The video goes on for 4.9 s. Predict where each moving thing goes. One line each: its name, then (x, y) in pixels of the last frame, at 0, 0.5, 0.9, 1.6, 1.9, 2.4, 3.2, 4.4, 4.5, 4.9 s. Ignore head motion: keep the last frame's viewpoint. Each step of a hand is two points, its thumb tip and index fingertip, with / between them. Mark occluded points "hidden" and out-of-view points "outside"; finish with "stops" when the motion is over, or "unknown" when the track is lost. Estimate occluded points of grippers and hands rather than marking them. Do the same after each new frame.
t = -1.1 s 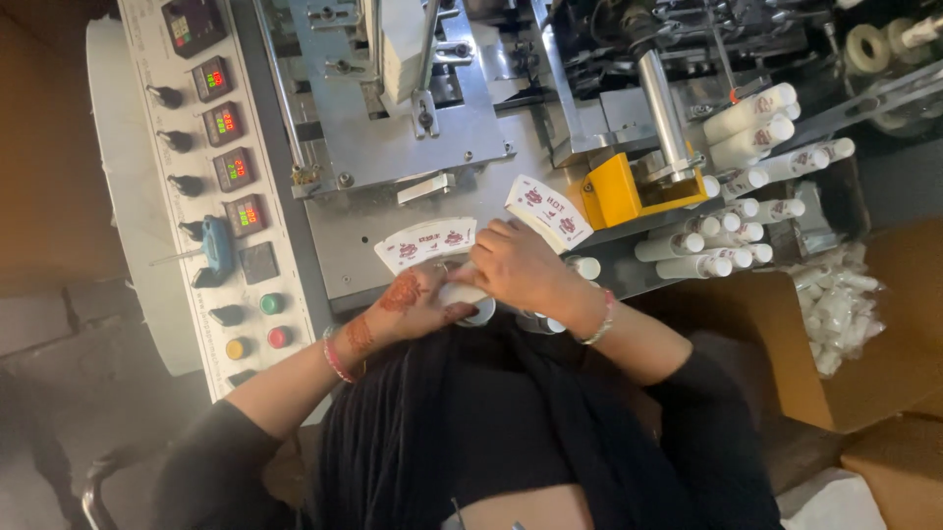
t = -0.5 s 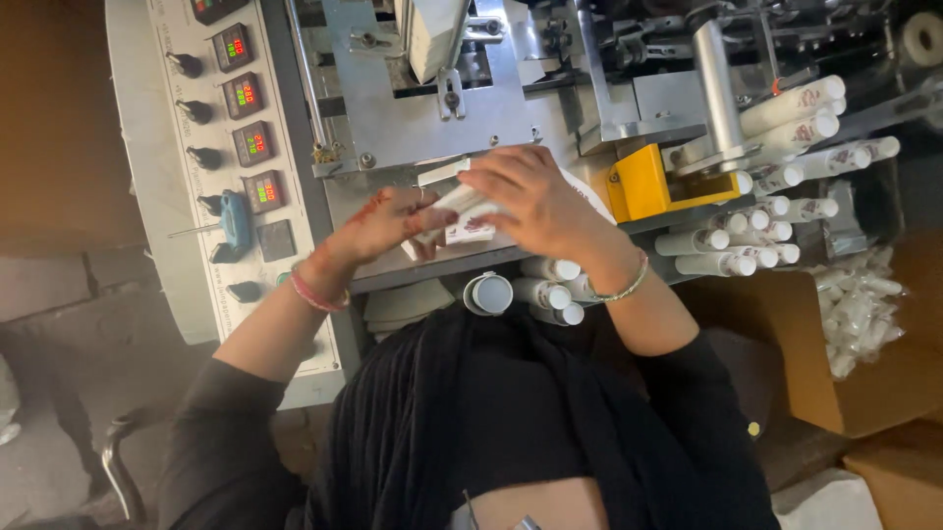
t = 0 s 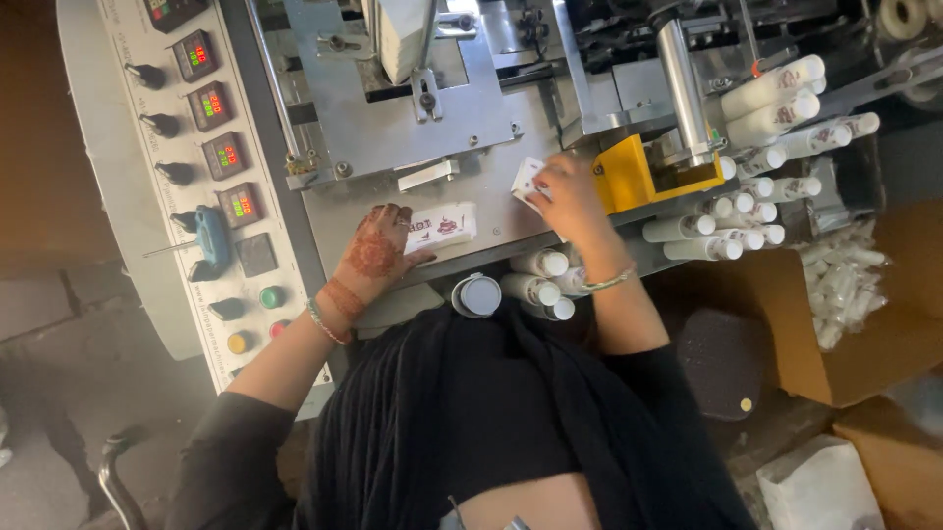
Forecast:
small stack of printed paper cup blanks: (533, 185) (533, 185) (533, 185) (533, 185) (533, 185) (533, 185) (526, 186) (442, 252) (483, 246) (562, 271)
thin bunch of paper cup blanks: hidden (516, 200) (484, 270) (473, 269) (458, 261) hidden hidden hidden hidden hidden
left hand: (434, 255)/(407, 216) (474, 258)/(469, 258) (460, 287)/(470, 282) (464, 292)/(455, 257) (447, 275)/(447, 255) (430, 254)/(407, 217) (428, 235)/(424, 225) (445, 278)/(434, 258) (448, 287)/(444, 261) (429, 269)/(424, 244)
right hand: (526, 199)/(532, 183) (528, 234)/(539, 207) (501, 279)/(497, 246) (497, 294)/(467, 258) (478, 268)/(470, 253) (445, 233)/(443, 204) (519, 208)/(528, 196) (463, 251)/(461, 240) (465, 259)/(466, 248) (429, 244)/(462, 237)

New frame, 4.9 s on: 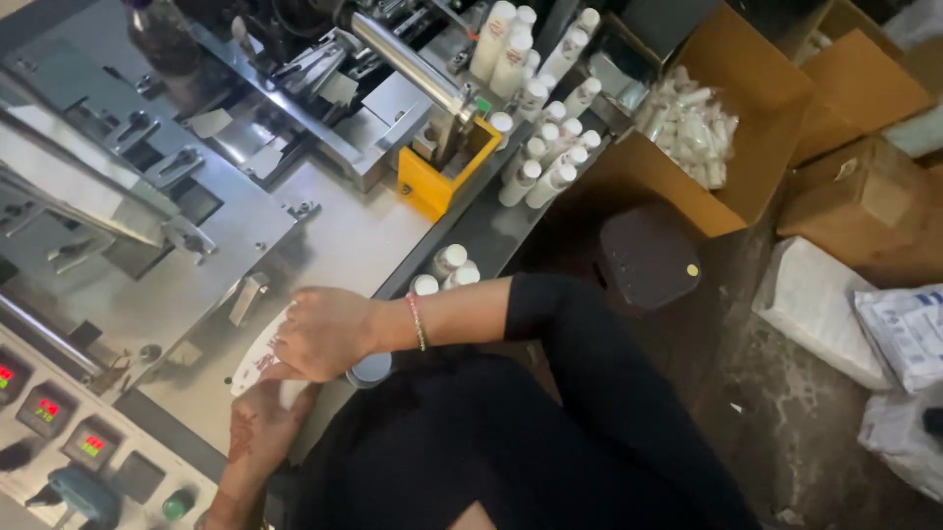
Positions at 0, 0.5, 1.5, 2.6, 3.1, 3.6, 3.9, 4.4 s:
stack of printed paper cup blanks: (261, 356) (261, 356) (288, 327) (210, 350) (146, 320) outside hidden hidden
small stack of printed paper cup blanks: (292, 386) (253, 360) hidden hidden hidden hidden hidden hidden
left hand: (314, 387)/(296, 367) (266, 373)/(255, 358) (294, 352)/(268, 325) (208, 299)/(124, 262) (119, 362)/(21, 337) (143, 413)/(144, 409) (145, 408)/(150, 406) (110, 212)/(102, 212)
right hand: (272, 382)/(305, 351) (292, 356)/(267, 332) (331, 319)/(292, 293) (265, 338)/(252, 329) (255, 284)/(237, 266) outside (89, 191)/(65, 172) (311, 286)/(308, 275)

